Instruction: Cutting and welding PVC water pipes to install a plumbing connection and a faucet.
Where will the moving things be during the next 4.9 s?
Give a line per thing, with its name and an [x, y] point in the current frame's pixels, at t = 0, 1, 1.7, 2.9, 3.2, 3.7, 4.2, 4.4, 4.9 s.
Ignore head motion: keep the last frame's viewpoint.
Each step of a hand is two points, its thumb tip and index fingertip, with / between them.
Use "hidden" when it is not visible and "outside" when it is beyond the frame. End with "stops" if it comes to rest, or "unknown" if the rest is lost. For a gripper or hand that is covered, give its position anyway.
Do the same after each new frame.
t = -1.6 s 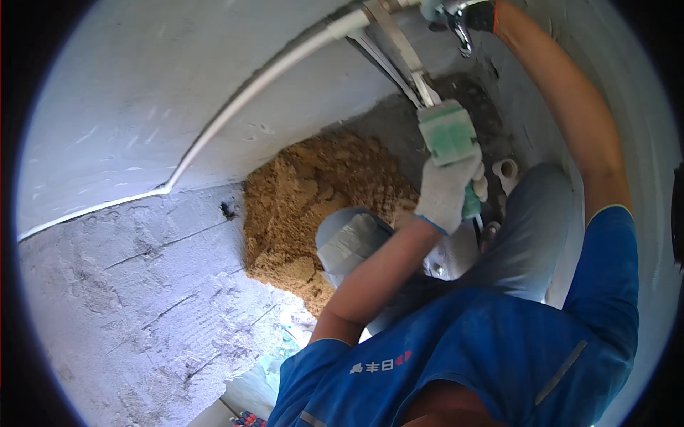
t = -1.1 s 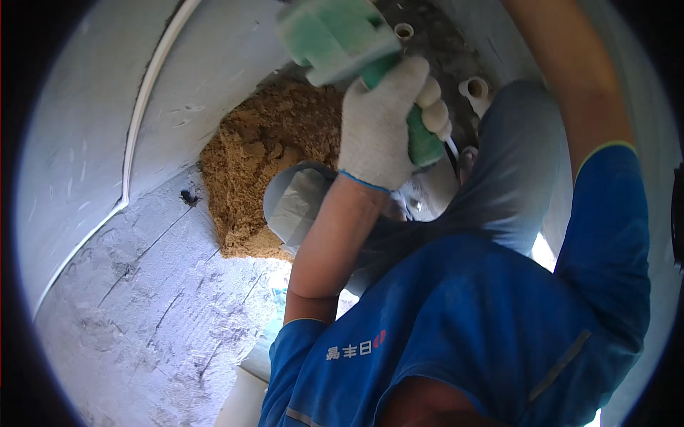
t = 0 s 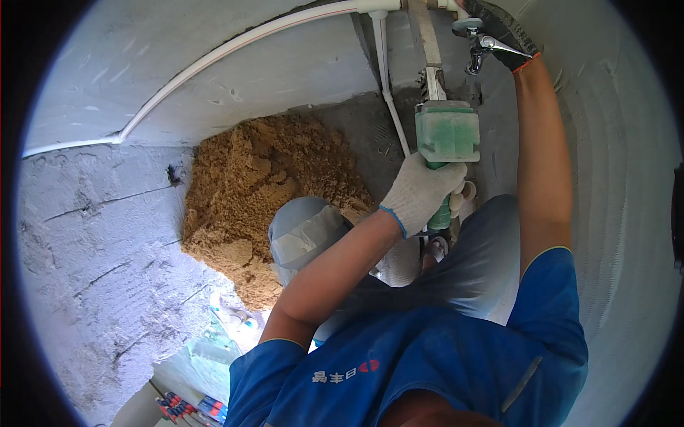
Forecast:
green pipe welding iron: [445, 126] [447, 162] [401, 201] [381, 179] stops
chrome faucet with white elbow: [480, 42] [522, 82] [482, 125] [462, 79] [451, 46] [453, 39] stops
left hand: [462, 169]/[461, 175] [445, 199]/[441, 201] [415, 225]/[413, 229] [356, 97]/[340, 71] [365, 20]/outside [363, 20]/[349, 1] stops
right hand: [463, 3]/[455, 10] [500, 41]/[484, 46] [493, 82]/[471, 83] [456, 37]/[434, 44] [440, 15]/[421, 10] outside/[423, 6] outside/[414, 10] outside/[418, 8] outside/[418, 7]

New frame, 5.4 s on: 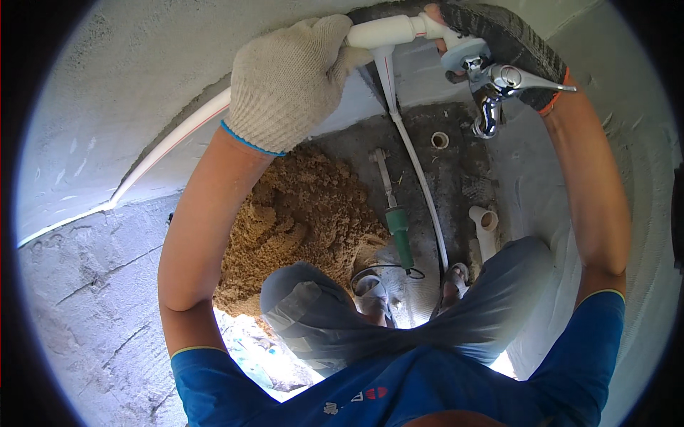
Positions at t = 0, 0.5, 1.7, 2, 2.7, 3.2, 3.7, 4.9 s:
chrome faucet with white elbow: [495, 78] [491, 81] [478, 75] [472, 76] [465, 56] [468, 53] [458, 58] [489, 54]
left hand: [361, 54]/[343, 28] [361, 54]/[345, 27] [360, 51]/[331, 34] [357, 53]/[337, 27] [355, 47]/[335, 24] [355, 48]/[335, 30] [342, 43]/[327, 23] [183, 106]/[217, 91]
right hand: [440, 16]/[433, 21] [441, 11]/[430, 25] [430, 14]/[416, 14] [442, 16]/[428, 35] [439, 52]/[440, 25] [439, 43]/[431, 20] [478, 12]/[439, 12] [490, 37]/[476, 13]

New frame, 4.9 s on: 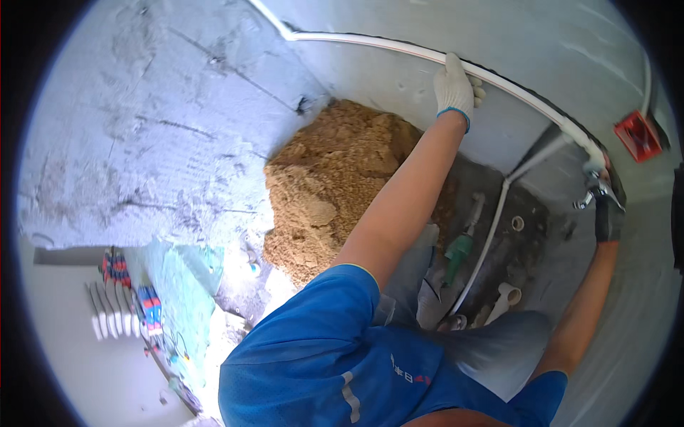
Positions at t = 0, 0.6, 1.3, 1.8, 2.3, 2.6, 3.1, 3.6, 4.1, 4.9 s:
chrome faucet with white elbow: [594, 188] [601, 197] [606, 200] [596, 183] [592, 177] [592, 174] [583, 178] [585, 170] [585, 175] [594, 183]
left hand: [453, 55]/[473, 71] [289, 34]/[303, 37] [293, 32]/[302, 41] [287, 34]/[296, 40] [467, 86]/[475, 75] [564, 123]/[570, 116] [560, 119]/[565, 118] [555, 119]/[557, 114] stops
right hand: [601, 179]/[603, 162] [606, 187]/[606, 174] [607, 186]/[609, 172] [601, 172]/[602, 156] [598, 166]/[596, 151] [598, 159]/[597, 150] [596, 156]/[595, 147] [597, 162]/[594, 149] stops

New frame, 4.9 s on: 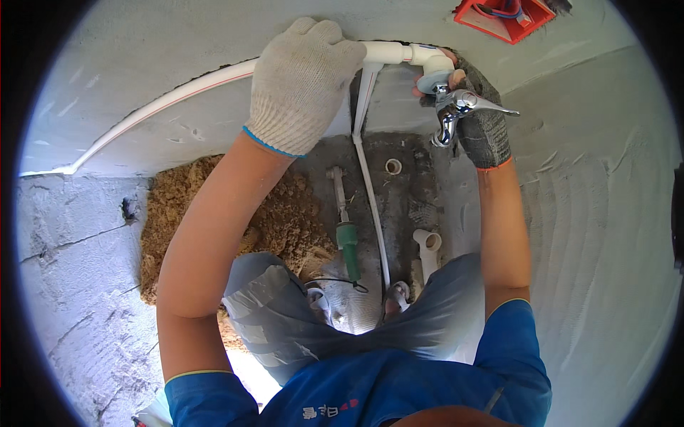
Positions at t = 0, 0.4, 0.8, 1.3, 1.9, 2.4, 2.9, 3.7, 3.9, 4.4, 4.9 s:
chrome faucet with white elbow: [455, 101] [457, 101] [460, 100] [458, 96] [448, 92] [448, 91] [449, 91] [458, 101] [455, 98] [437, 176] [437, 176]
right hand: [447, 73]/[429, 60] [454, 72]/[439, 60] [452, 77]/[444, 69] [440, 79]/[431, 60] [433, 70]/[421, 57] [439, 75]/[426, 56] [439, 70]/[436, 51] [445, 90]/[441, 54] [442, 89]/[440, 54] [486, 97]/[505, 69] [451, 89]/[485, 69]

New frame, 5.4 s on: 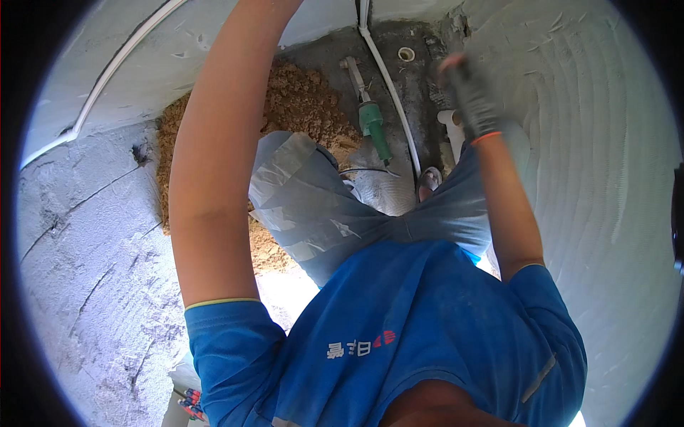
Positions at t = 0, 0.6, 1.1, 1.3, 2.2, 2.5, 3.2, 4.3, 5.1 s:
green pipe welding iron: [370, 113] [368, 113] [387, 132] [409, 163] [452, 360] outside outside outside [430, 417]
black pipe cutter: hidden hidden hidden hidden [345, 283] [345, 283] [345, 283] [344, 308] [344, 331]
left hand: outside [324, 145]/[323, 119] [321, 235]/[319, 222] [356, 302]/[354, 292] outside outside outside outside [442, 425]/[448, 424]
right hand: [449, 59]/[448, 63] [361, 150]/[370, 147] [384, 161]/[388, 161] [411, 196]/[414, 197] [466, 373]/[467, 369] outside outside [360, 311]/[363, 303] [363, 346]/[356, 346]

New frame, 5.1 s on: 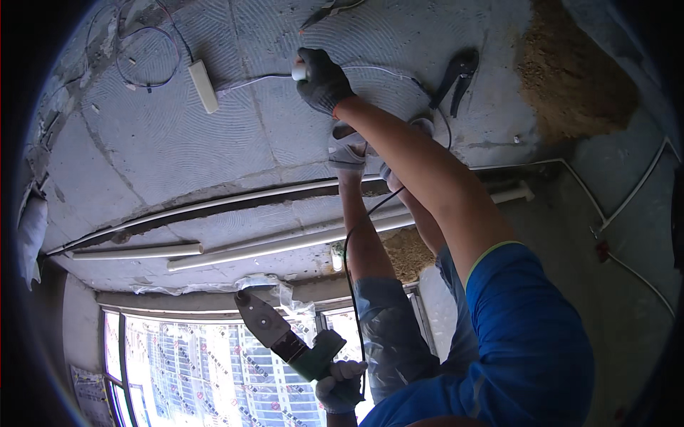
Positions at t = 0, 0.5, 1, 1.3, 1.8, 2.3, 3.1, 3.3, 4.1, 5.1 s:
green pipe welding iron: [310, 357] [298, 350] [315, 411] outside outside outside [159, 400] [136, 395] [115, 361] [60, 342]
black pipe cutter: [457, 79] [457, 77] [521, 181] outside outside hidden hidden hidden hidden hidden
small white pipe fitting: [299, 72] [399, 124] [516, 218] hidden hidden hidden hidden hidden hidden hidden
white power strip: [203, 86] [203, 86] [203, 86] [203, 86] [203, 86] [90, 180] [38, 284] [53, 294] [59, 294] hidden
left hand: [329, 382]/[337, 383] [312, 372]/[320, 376] outside/[352, 426] outside outside outside [162, 399]/[159, 401] [141, 397]/[140, 399] [120, 363]/[116, 363] [61, 344]/[60, 343]
right hand: [304, 76]/[302, 58] [428, 90]/[435, 104] [504, 188]/[499, 193] outside outside unknown

